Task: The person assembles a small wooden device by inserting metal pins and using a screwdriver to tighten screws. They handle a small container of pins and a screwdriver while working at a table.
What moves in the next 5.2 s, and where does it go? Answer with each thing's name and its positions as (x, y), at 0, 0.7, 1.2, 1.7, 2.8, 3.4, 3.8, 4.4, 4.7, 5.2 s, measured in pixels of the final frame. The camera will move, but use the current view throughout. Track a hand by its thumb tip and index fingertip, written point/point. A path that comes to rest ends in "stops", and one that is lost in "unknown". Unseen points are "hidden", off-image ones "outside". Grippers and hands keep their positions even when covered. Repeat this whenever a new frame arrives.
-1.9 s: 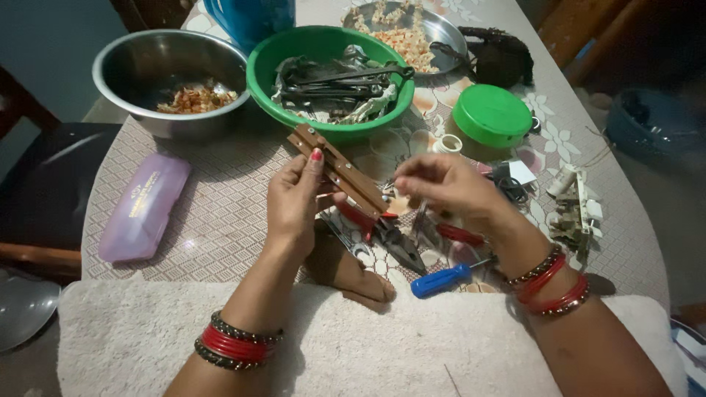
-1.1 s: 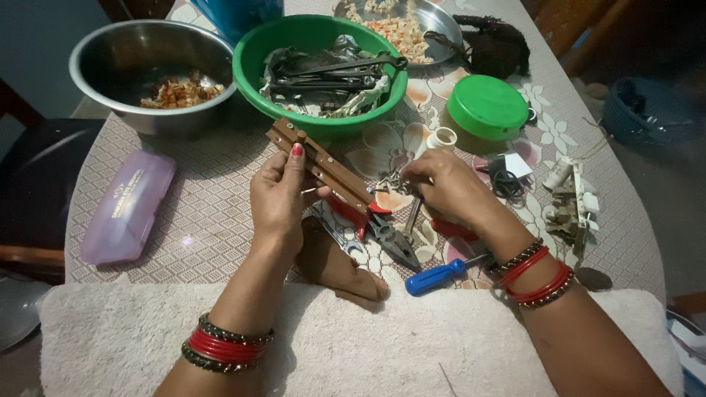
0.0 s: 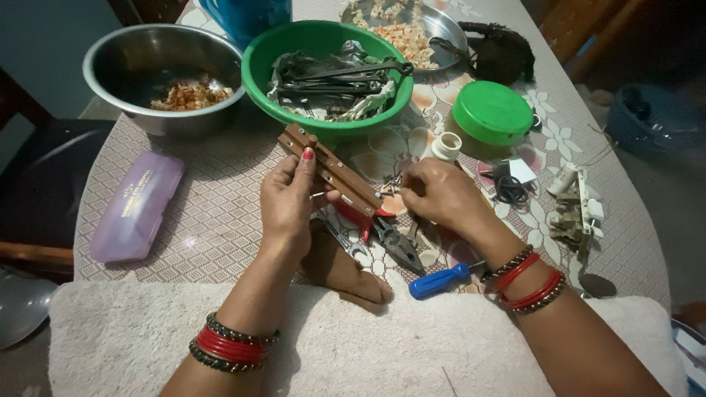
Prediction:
brown sliding door bolt: (330, 171) (326, 160) (327, 160) (330, 160) (337, 161) (347, 162) (348, 162) (335, 157) stops
small silver screw: (398, 187) (380, 190) (377, 187) (382, 182) hidden hidden (396, 174) (393, 168) (397, 169) (395, 185)
left hand: (309, 153)/(324, 164) (302, 151)/(309, 153) (305, 153)/(305, 144) (308, 156)/(304, 146) (324, 157)/(322, 141) (339, 164)/(334, 144) (341, 165)/(335, 143) (320, 157)/(316, 142) (322, 159)/(320, 142) (321, 155)/(323, 143)
right hand: (405, 191)/(406, 177) (385, 193)/(383, 180) (384, 192)/(381, 179) (382, 186)/(389, 172) (399, 184)/(394, 169) (388, 174)/(404, 173) (399, 176)/(404, 173) (399, 173)/(392, 162) (405, 161)/(405, 167) (399, 186)/(396, 180)

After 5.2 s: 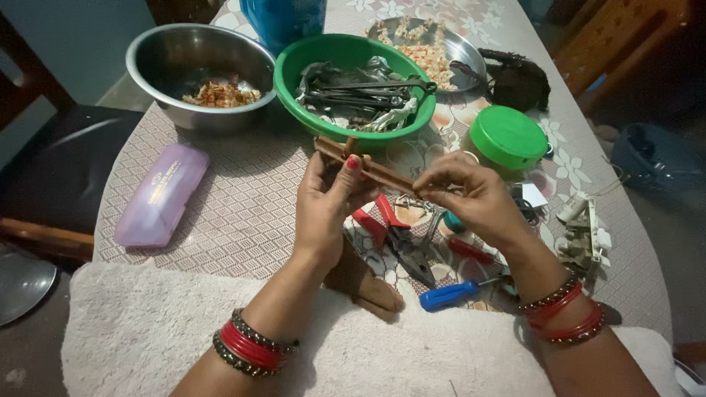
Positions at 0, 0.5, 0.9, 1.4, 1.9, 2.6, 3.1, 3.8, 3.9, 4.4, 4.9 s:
brown sliding door bolt: (366, 168) (364, 172) (367, 174) (368, 174) (370, 175) (359, 168) (383, 193) (391, 174) (390, 174) (360, 157) (360, 160)
left hand: (354, 160)/(353, 149) (346, 157)/(354, 163) (348, 158)/(359, 164) (347, 158)/(358, 168) (347, 157)/(358, 168) (334, 156)/(348, 159) (363, 172)/(380, 169) (389, 196)/(389, 193) (384, 193)/(386, 190) (354, 177)/(358, 175) (355, 175)/(359, 175)
right hand: (422, 196)/(420, 190) (428, 203)/(415, 196) (425, 207)/(415, 193) (426, 196)/(417, 192) (427, 198)/(418, 188) (419, 197)/(412, 185) (413, 202)/(408, 196) (409, 200)/(408, 193) (421, 186)/(415, 184) (437, 203)/(438, 191) (418, 213)/(420, 205)

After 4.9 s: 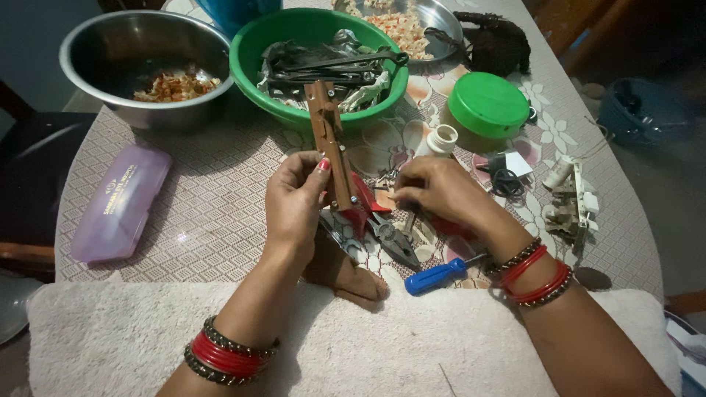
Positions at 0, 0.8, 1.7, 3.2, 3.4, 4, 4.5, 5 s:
brown sliding door bolt: (330, 146) (332, 145) (337, 148) (394, 194) (393, 195) (391, 195) (394, 196) (395, 190)
small silver screw: hidden hidden (387, 178) (415, 147) (415, 149) (413, 149) (420, 152) (432, 149)
left hand: (325, 162)/(330, 162) (328, 162)/(332, 163) (331, 166)/(335, 166) (379, 207)/(379, 198) (380, 208)/(379, 199) (378, 208)/(377, 196) (378, 210)/(378, 198) (378, 200)/(387, 199)
right hand: (398, 196)/(400, 187) (405, 182)/(400, 165) (391, 185)/(395, 176) (426, 154)/(426, 146) (426, 154)/(427, 148) (424, 156)/(424, 138) (424, 157)/(420, 143) (441, 148)/(435, 135)

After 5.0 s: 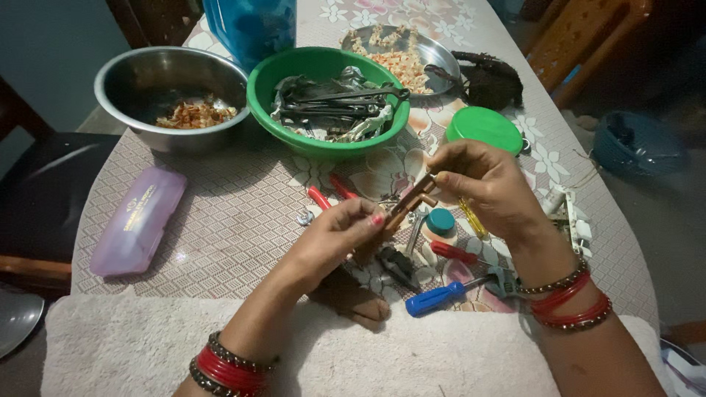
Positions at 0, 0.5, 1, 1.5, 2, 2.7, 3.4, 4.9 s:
brown sliding door bolt: (397, 214) (408, 224) (400, 193) (400, 197) stops
small silver screw: (431, 176) (432, 175) (419, 168) (419, 172) (421, 171) stops
left hand: (381, 223)/(389, 222) (394, 250)/(408, 219) (395, 234)/(391, 194) (396, 238)/(392, 193) (396, 241)/(398, 198) (398, 241)/(399, 199) (397, 243)/(395, 205) (396, 241)/(395, 205)
right hand: (439, 176)/(433, 164) (440, 179)/(438, 163) (427, 176)/(434, 156) (426, 176)/(435, 167) (429, 177)/(433, 163) (433, 176)/(434, 168) (425, 171)/(434, 163) (422, 175)/(434, 159)

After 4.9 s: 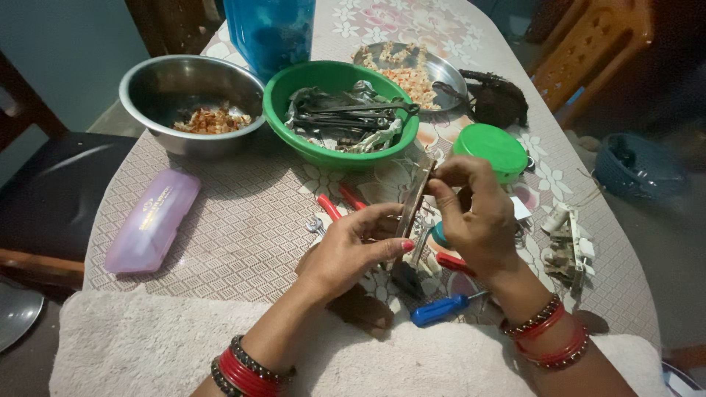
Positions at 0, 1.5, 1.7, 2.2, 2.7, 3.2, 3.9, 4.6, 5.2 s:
brown sliding door bolt: (413, 207) (415, 202) (415, 205) (411, 208) (354, 171) (338, 165) (347, 167) stops
left hand: (406, 247)/(405, 212) (412, 247)/(411, 211) (412, 247)/(411, 210) (398, 228)/(394, 203) (349, 187)/(350, 169) (333, 184)/(333, 164) (338, 183)/(343, 165) stops
right hand: (434, 185)/(446, 169) (448, 170)/(433, 175) (445, 170)/(426, 172) (457, 161)/(435, 159) (417, 204)/(418, 195) (399, 237)/(402, 225) (402, 233)/(404, 223) (424, 209)/(423, 198) (398, 233)/(395, 224)

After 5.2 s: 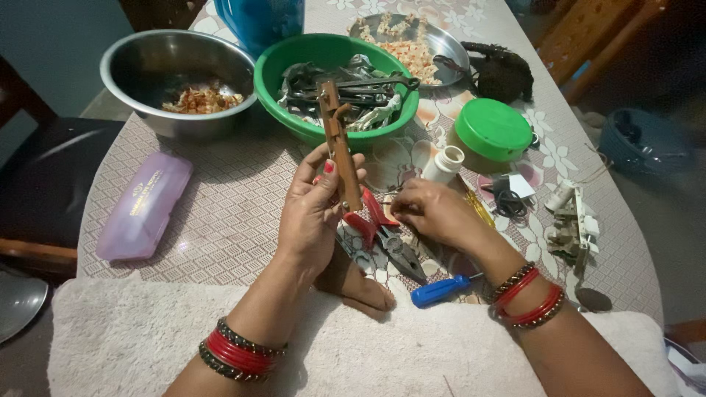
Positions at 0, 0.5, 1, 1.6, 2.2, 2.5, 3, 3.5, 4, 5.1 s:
brown sliding door bolt: (340, 147) (353, 155) (388, 175) (395, 179) (396, 182) (396, 183) (401, 186) (391, 181) (389, 192) (388, 194)
small silver screw: hidden (404, 182) (401, 178) (393, 184) (390, 186) (387, 188) (392, 192) hidden hidden hidden
left hand: (332, 168)/(336, 145) (343, 171)/(350, 152) (375, 191)/(382, 171) (384, 198)/(389, 176) (386, 201)/(390, 173) (387, 202)/(391, 174) (393, 208)/(395, 182) (381, 197)/(385, 177) (374, 196)/(384, 183) (369, 189)/(389, 186)
right hand: (397, 216)/(394, 207) (418, 185)/(411, 177) (417, 180)/(410, 173) (405, 190)/(408, 181) (408, 185)/(408, 162) (403, 185)/(406, 163) (403, 191)/(412, 161) (409, 179)/(414, 162) (407, 176)/(400, 176) (413, 176)/(406, 176)

